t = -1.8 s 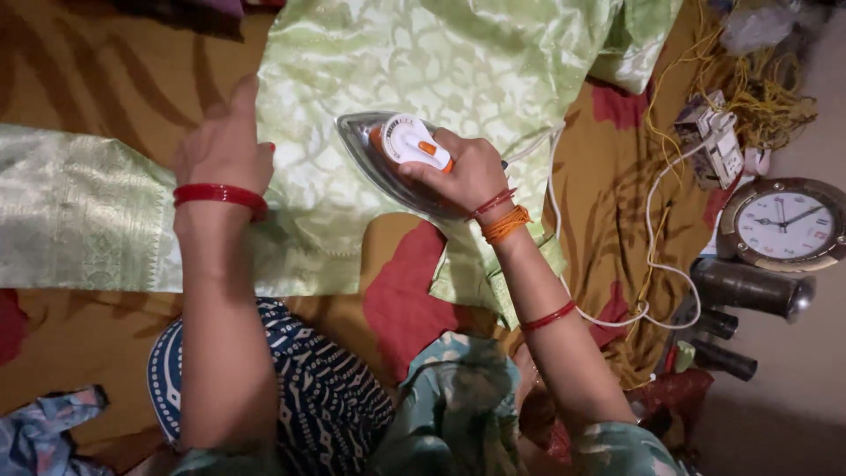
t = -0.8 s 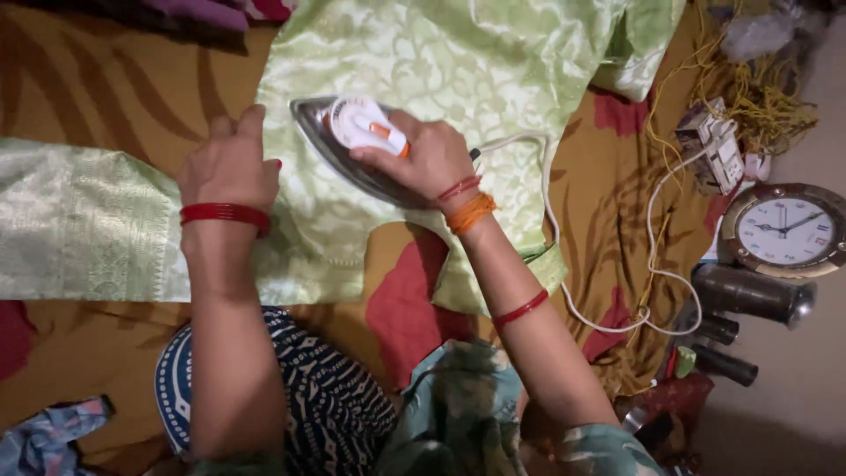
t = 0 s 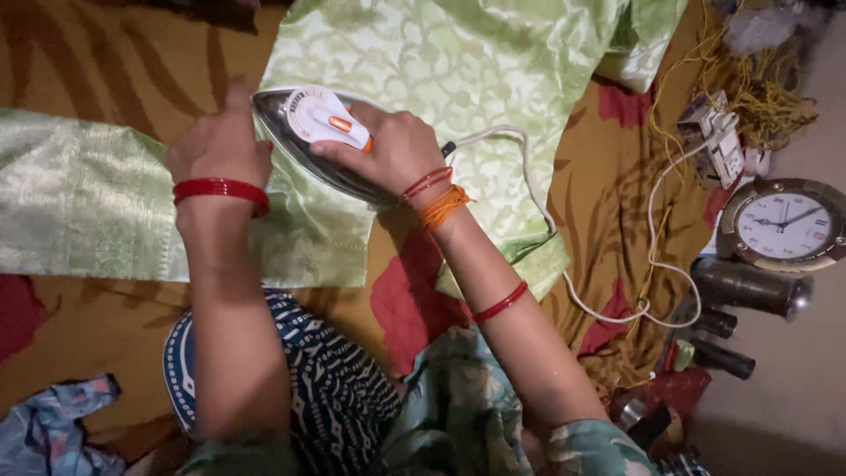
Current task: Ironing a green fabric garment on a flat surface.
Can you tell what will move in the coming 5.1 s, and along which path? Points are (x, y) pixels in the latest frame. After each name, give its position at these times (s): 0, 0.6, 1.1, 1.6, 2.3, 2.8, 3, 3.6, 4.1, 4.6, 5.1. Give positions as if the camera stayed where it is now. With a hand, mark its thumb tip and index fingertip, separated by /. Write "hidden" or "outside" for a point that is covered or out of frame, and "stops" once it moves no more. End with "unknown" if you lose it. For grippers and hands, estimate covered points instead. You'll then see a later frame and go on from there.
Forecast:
orange and white electric iron: (328, 143) (340, 157) (344, 81) (406, 157) (427, 108) (442, 122) (446, 85) (455, 159) (483, 106) (504, 137) (525, 114)
left hand: (266, 143)/(238, 79) (260, 136)/(234, 75) (278, 139)/(247, 68) (318, 139)/(318, 71) (355, 153)/(330, 79) (359, 155)/(339, 82) (360, 156)/(340, 83) (354, 153)/(340, 85) (355, 152)/(342, 84) (359, 165)/(342, 88) (359, 170)/(344, 87)
right hand: (318, 148)/(344, 101) (327, 149)/(361, 124) (328, 70)/(374, 65) (395, 140)/(431, 141) (422, 77)/(453, 87) (436, 102)/(467, 108) (446, 60)/(476, 73) (455, 147)/(484, 157) (485, 85)/(509, 94) (501, 127)/(526, 125) (533, 89)/(546, 91)

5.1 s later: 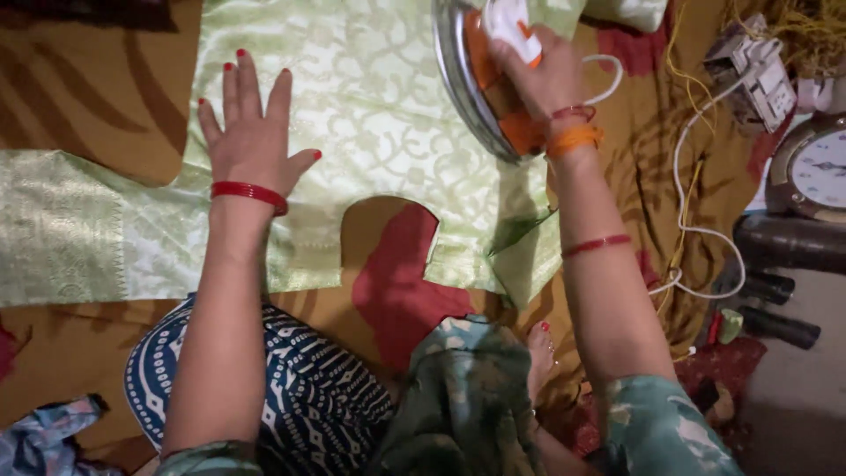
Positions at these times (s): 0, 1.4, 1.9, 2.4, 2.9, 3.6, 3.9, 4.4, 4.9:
orange and white electric iron: (496, 73) (501, 119) (494, 114) (468, 108) (477, 79) (519, 142) (515, 145) (495, 179) (492, 177)
left hand: (316, 158)/(282, 69) (320, 159)/(286, 70) (325, 160)/(293, 75) (322, 151)/(286, 70) (316, 151)/(286, 70) (315, 151)/(284, 73) (317, 156)/(287, 76) (320, 152)/(289, 75) (342, 173)/(320, 115)
right hand: (498, 40)/(519, 41) (502, 116)/(530, 109) (504, 99)/(521, 82) (466, 113)/(507, 94) (487, 74)/(502, 39) (532, 157)/(525, 151) (531, 156)/(530, 156) (508, 188)/(508, 192) (509, 182)/(499, 179)

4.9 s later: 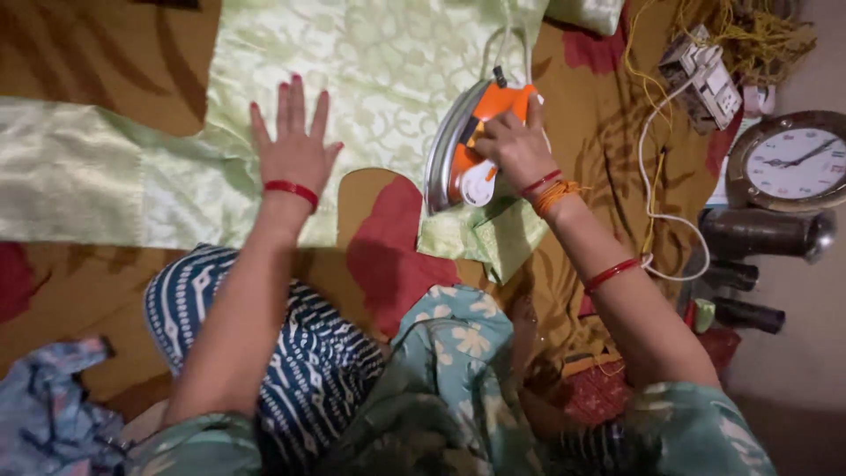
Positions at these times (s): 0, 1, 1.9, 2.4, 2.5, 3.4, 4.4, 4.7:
orange and white electric iron: (476, 145) (469, 159) (464, 128) (464, 154) (461, 155) (464, 169) (464, 173) (467, 150)
left hand: (341, 142)/(322, 87) (361, 231)/(331, 181) (357, 228)/(325, 178) (357, 236)/(325, 185) (358, 237)/(325, 184) (323, 238)/(324, 172) stops
right hand: (490, 149)/(482, 147) (472, 157)/(472, 157) (480, 94)/(510, 72) (476, 125)/(507, 102) (477, 126)/(501, 103) (479, 140)/(500, 113) (478, 145)/(505, 120) (483, 125)/(498, 95)

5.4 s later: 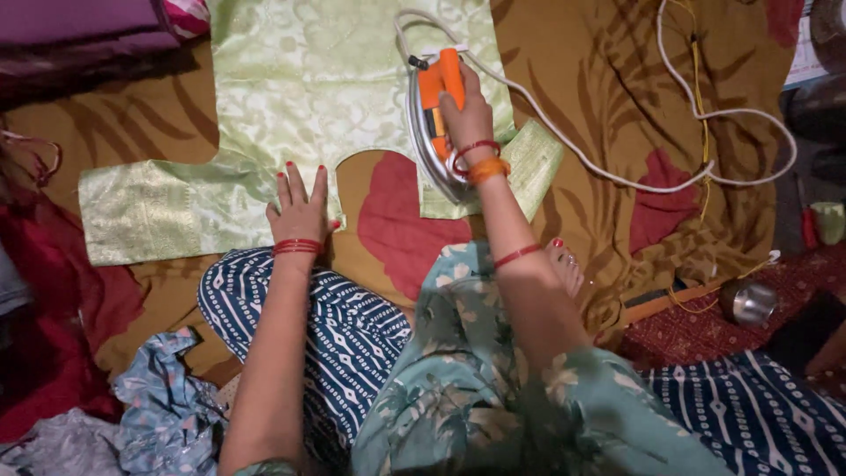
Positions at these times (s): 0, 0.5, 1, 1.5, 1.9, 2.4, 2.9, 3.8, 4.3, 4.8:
orange and white electric iron: (442, 126) (442, 125) (442, 116) (442, 115) (445, 129) (442, 144) (441, 140) (437, 138) (432, 110) (406, 59)
left hand: (338, 225)/(321, 167) (340, 222)/(323, 164) (340, 221)/(322, 163) (340, 222)/(321, 163) (335, 219)/(330, 165) (334, 218)/(329, 165) (338, 221)/(330, 166) (339, 218)/(332, 164) (331, 188)/(319, 155) (302, 120)/(282, 72)
right hand: (443, 94)/(457, 61) (445, 97)/(458, 66) (445, 90)/(456, 58) (445, 86)/(459, 55) (446, 100)/(465, 69) (445, 114)/(462, 84) (444, 112)/(463, 82) (440, 107)/(457, 80) (420, 103)/(434, 96) (414, 15)/(422, 17)

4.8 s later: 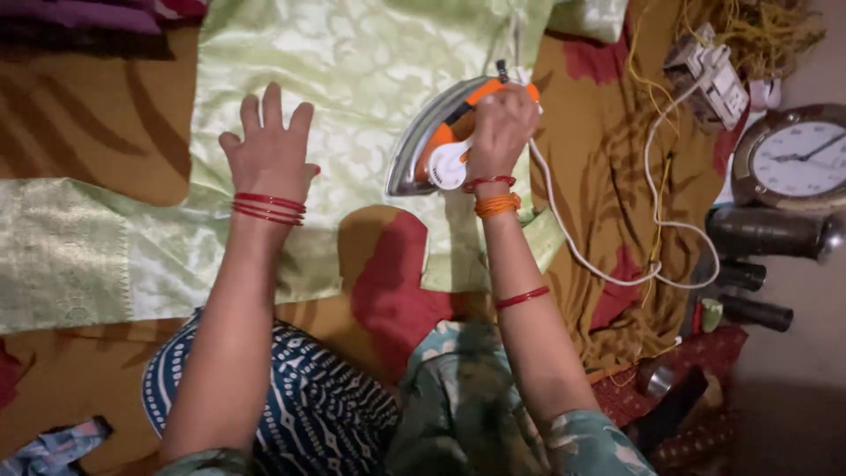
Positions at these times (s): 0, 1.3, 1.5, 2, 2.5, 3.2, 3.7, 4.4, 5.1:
orange and white electric iron: (456, 138) (378, 72) (360, 124) (339, 67) (362, 125) (399, 124) (446, 86) (504, 109) (535, 137)
left hand: (314, 171)/(302, 109) (317, 156)/(288, 104) (313, 158)/(287, 110) (308, 158)/(283, 127) (306, 157)/(284, 128) (301, 153)/(281, 125) (297, 147)/(281, 116) (289, 131)/(280, 109) (278, 124)/(273, 107)
right hand: (484, 101)/(484, 99) (395, 52)/(433, 53) (378, 106)/(411, 103) (349, 55)/(393, 59) (370, 112)/(412, 116) (406, 113)/(446, 111) (453, 79)/(492, 75) (510, 106)/(548, 94) (563, 140)/(575, 122)

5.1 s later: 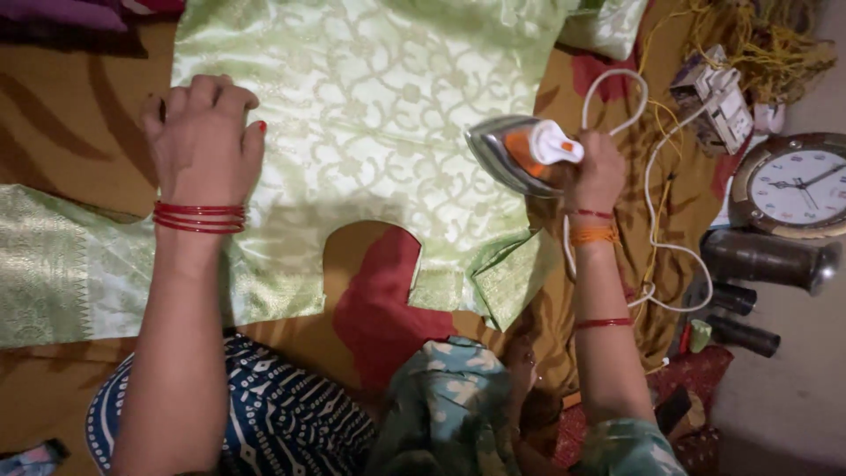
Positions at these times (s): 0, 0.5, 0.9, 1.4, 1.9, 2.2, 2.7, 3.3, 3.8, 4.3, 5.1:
orange and white electric iron: (529, 156) (593, 138) (670, 143) (666, 185) (666, 197) stops
light green patterned garment: (364, 69) (364, 69) (364, 69) (364, 69) (364, 69) (364, 69) (401, 131) (405, 189) (409, 194) (423, 192) (387, 160)
left hand: (253, 128)/(248, 109) (265, 123)/(257, 103) (258, 124)/(254, 103) (250, 125)/(223, 79) (222, 110)/(170, 36) (212, 118)/(196, 101) (178, 192)/(184, 167) (176, 270)/(149, 259) (193, 314)/(165, 290) (342, 76)/(294, 74) unknown
right hand: (558, 157)/(572, 139) (646, 126)/(642, 135) (685, 160)/(676, 138) (634, 185)/(631, 174) (529, 211)/(535, 210) (522, 205)/(528, 201) (559, 247)/(567, 236) (496, 305)/(510, 304) (481, 346)/(483, 337) (543, 158)/(580, 137) (574, 103)/(607, 78)

